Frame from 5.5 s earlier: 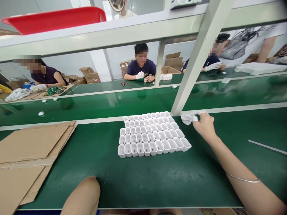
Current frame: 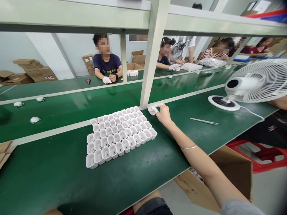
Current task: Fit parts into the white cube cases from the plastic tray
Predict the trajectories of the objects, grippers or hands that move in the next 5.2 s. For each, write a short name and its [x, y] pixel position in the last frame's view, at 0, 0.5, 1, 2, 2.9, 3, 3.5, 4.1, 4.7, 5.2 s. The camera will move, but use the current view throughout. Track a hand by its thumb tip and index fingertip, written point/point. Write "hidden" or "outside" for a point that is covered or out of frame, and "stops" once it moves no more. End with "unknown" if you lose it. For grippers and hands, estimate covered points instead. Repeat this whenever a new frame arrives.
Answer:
white cube case: [90, 138] [90, 138] [90, 138] [88, 140] [76, 143] [74, 141] [71, 150] [74, 157] [77, 156] [78, 155]
small white insert part: [35, 120] [35, 120] [35, 120] [35, 120] [72, 112] [72, 112] [55, 144] [62, 157] [62, 156] [66, 154]
right hand: [154, 107]/[154, 108] [154, 107]/[157, 112] [154, 107]/[155, 109] [107, 116]/[103, 110] [74, 115]/[75, 111] [75, 114]/[75, 111] [84, 144]/[74, 131] [82, 159]/[68, 147] [88, 151]/[69, 141] [87, 152]/[73, 142]

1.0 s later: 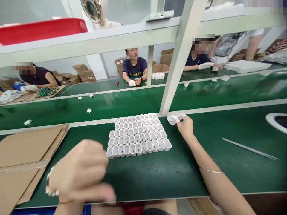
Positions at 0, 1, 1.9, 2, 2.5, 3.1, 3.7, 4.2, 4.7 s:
white cube case: [112, 134] [111, 135] [103, 135] [102, 133] [100, 141] [101, 146] [102, 145] [103, 145] [101, 143]
small white insert part: [89, 110] [89, 110] [103, 110] [104, 110] [93, 137] [93, 146] [94, 145] [96, 144] [92, 141]
left hand: [118, 172]/[99, 168] [109, 140]/[111, 140] [103, 138]/[103, 132] [103, 136]/[101, 129] [95, 144]/[102, 134] [94, 140]/[105, 140] [97, 140]/[106, 139] [98, 140]/[106, 140] [95, 137]/[104, 138]
right hand: [175, 117]/[176, 118] [127, 120]/[124, 114] [104, 112]/[105, 109] [104, 111]/[105, 109] [108, 140]/[103, 129] [105, 150]/[98, 139] [109, 145]/[99, 135] [108, 146]/[101, 136] [105, 149]/[99, 139]

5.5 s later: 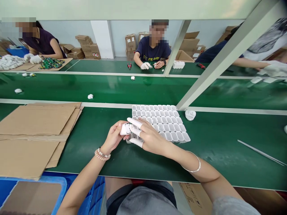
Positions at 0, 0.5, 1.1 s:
small white insert part: [128, 128] [125, 132] [124, 134]

